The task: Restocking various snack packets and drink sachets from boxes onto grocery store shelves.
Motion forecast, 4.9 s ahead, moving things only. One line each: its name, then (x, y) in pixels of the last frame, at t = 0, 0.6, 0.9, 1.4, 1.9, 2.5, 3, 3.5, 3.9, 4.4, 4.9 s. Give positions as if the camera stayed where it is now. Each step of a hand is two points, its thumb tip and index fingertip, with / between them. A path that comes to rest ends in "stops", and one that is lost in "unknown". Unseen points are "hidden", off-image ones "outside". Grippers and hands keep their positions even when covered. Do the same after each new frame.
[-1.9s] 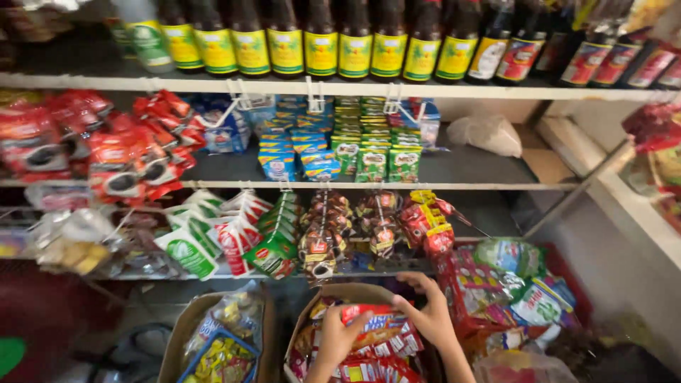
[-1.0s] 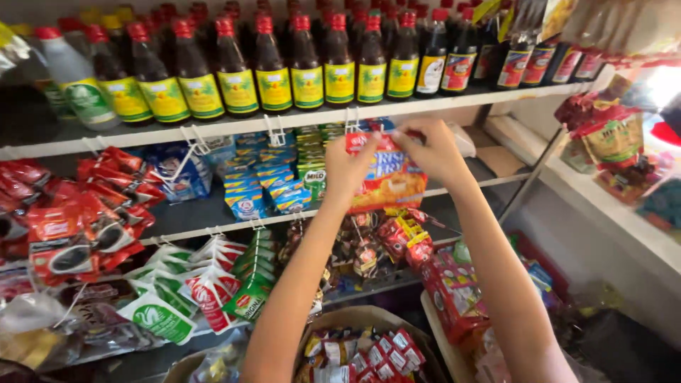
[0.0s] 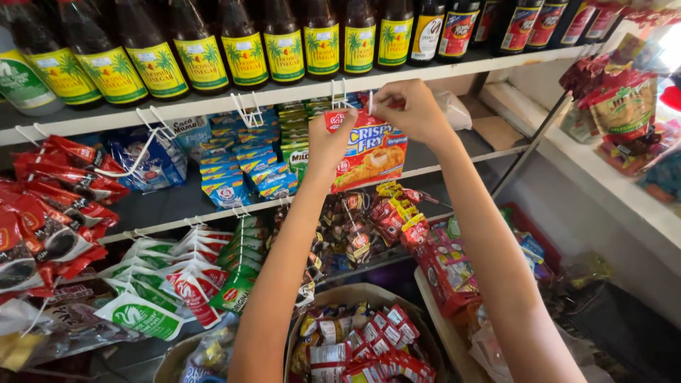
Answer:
red Crispy Fry packet: (367, 150) (351, 117) (354, 123) (358, 117) hidden hidden hidden (345, 124) (345, 124) hidden hidden
red Crispy Fry packet: hidden hidden hidden hidden hidden outside (375, 378) (384, 337) (378, 282) (373, 151) (368, 144)
left hand: (354, 112)/(357, 115) (338, 99)/(335, 94) (339, 100)/(328, 87) (348, 131)/(336, 112) (373, 304)/(371, 300) (373, 378)/(375, 377) (388, 378)/(374, 365) (370, 330)/(369, 326) (380, 269)/(382, 265) (382, 103)/(368, 107) (373, 93)/(364, 97)
right hand: (375, 110)/(376, 106) (352, 92)/(358, 90) (349, 96)/(362, 83) (392, 115)/(395, 99) (424, 296)/(424, 296) (389, 381)/outside (377, 369)/(377, 368) (388, 321)/(391, 310) (396, 270)/(397, 267) (398, 107)/(404, 108) (390, 98)/(391, 100)

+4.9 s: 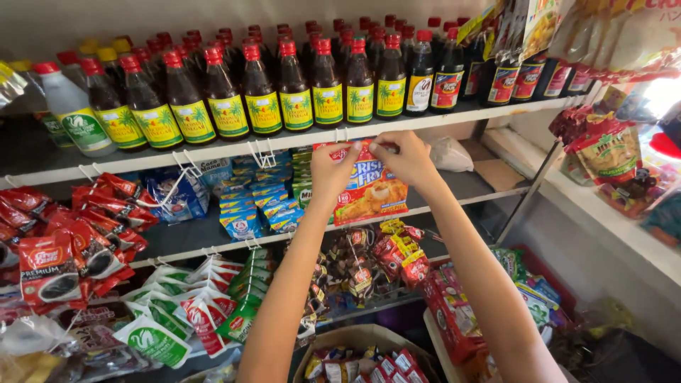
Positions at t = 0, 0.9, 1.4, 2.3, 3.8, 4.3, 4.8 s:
red Crispy Fry packet: (367, 184) (352, 176) (350, 166) hidden (369, 152) stops
red Crispy Fry packet: hidden hidden hidden hidden (398, 354) (400, 300) (396, 177)
left hand: (359, 144)/(354, 147) (337, 161)/(333, 155) (324, 166)/(315, 153) (408, 381)/(407, 380) (395, 349)/(392, 348) (400, 290)/(394, 273) (389, 133)/(388, 140)
right hand: (372, 148)/(374, 149) (356, 154)/(358, 153) (375, 149)/(375, 138) outside (408, 341)/(417, 333) (422, 269)/(422, 266) (410, 131)/(413, 133)

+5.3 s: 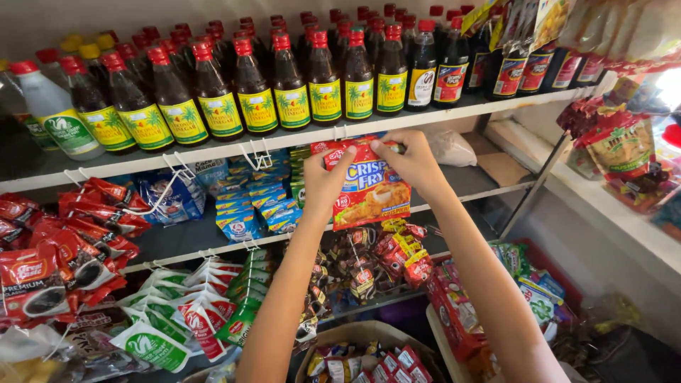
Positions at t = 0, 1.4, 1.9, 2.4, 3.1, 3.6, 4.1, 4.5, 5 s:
red Crispy Fry packet: (369, 185) (344, 160) (353, 157) stops
red Crispy Fry packet: hidden hidden hidden hidden outside (398, 373) (390, 311) (382, 221) (376, 162)
left hand: (352, 149)/(354, 152) (327, 147)/(314, 147) (343, 231)/(338, 226) (386, 371)/(384, 373) outside (395, 375)/(391, 369) (380, 300)/(377, 302) (385, 198)/(377, 195) (366, 123)/(359, 132)
right hand: (373, 145)/(376, 151) (353, 136)/(356, 128) (405, 212)/(404, 205) (412, 372)/(409, 367) outside (406, 372)/(404, 379) (419, 285)/(427, 275) (399, 192)/(396, 189) (386, 120)/(384, 120)

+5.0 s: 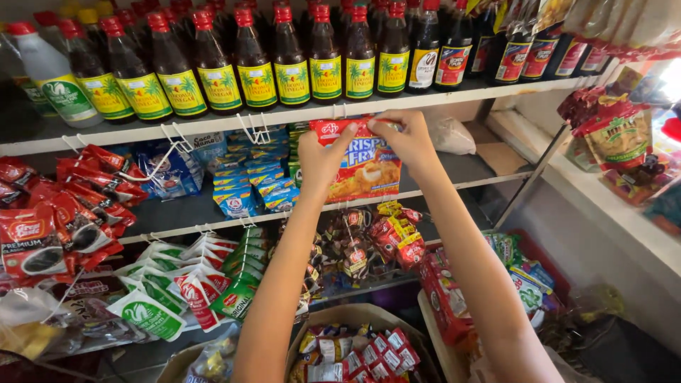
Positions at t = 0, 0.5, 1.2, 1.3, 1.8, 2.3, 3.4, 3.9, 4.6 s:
red Crispy Fry packet: (362, 163) (362, 159) (350, 153) (350, 152) (349, 148) (344, 152) stops
red Crispy Fry packet: hidden hidden hidden hidden hidden hidden outside outside (373, 312)
left hand: (353, 127)/(347, 135) (356, 126)/(353, 134) (342, 132)/(329, 141) (340, 131)/(331, 141) (327, 165)/(319, 168) (364, 248)/(359, 245) (381, 379)/(383, 379) outside/(379, 373) (373, 301)/(368, 297)
right hand: (371, 125)/(370, 125) (376, 125)/(372, 124) (360, 127)/(363, 122) (359, 125)/(362, 120) (374, 136)/(387, 121) (388, 234)/(390, 230) outside outside (381, 294)/(380, 270)

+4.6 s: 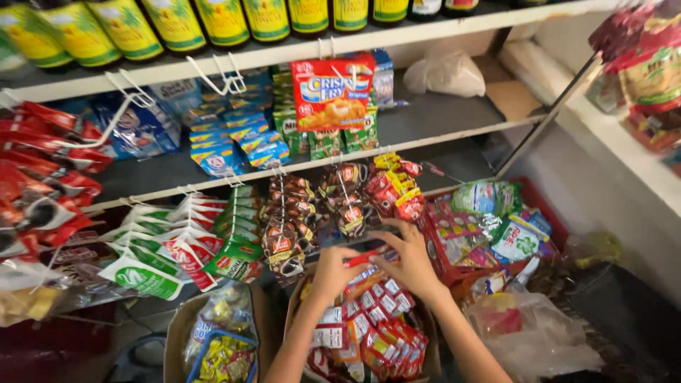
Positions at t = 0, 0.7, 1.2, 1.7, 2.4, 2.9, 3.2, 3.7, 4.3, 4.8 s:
red Crispy Fry packet: (365, 272) (356, 120) (353, 115) (346, 108) (338, 89) stops
bunch of red and yellow Nescafe sachets with wire hook: (395, 187) (395, 187) (395, 187) (395, 187) (395, 187) (400, 170) (403, 172) (430, 155) (587, 64) (617, 22)
left hand: (365, 263)/(360, 258) (346, 68)/(339, 65) (340, 66)/(333, 65) (333, 76)/(327, 72) (344, 135)/(336, 133) (400, 185)/(402, 187) (409, 179)/(403, 184) (438, 167)/(433, 164) (601, 76)/(585, 77) (632, 27)/(637, 40)
right hand: (373, 258)/(373, 235) (362, 70)/(370, 63) (361, 67)/(366, 64) (359, 74)/(361, 61) (413, 132)/(414, 131) (408, 195)/(411, 197) (417, 192)/(421, 186) (445, 178)/(451, 172) (636, 85)/(643, 69) (680, 31)/(677, 27)

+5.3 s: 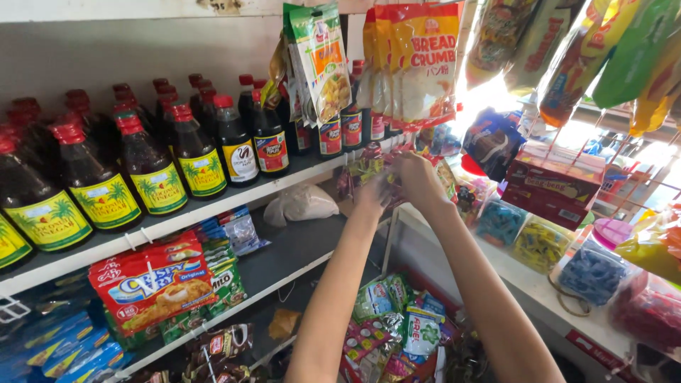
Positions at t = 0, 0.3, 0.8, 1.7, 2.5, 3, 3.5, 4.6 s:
bunch of brown Great Taste sachets with wire hook: (218, 354) (218, 354) (218, 354) (202, 354) (224, 335) (309, 290) (318, 276) (277, 309)
left hand: (386, 170)/(387, 173) (376, 179)/(371, 172) (271, 319)/(269, 314) (200, 361)/(198, 376) (232, 340)/(228, 343) (320, 292)/(314, 292) (332, 277)/(331, 279) outside
right hand: (399, 178)/(397, 171) (387, 192)/(390, 180) (262, 287)/(262, 278) outside (246, 359)/(238, 365) (326, 306)/(323, 311) (337, 289)/(335, 293) outside

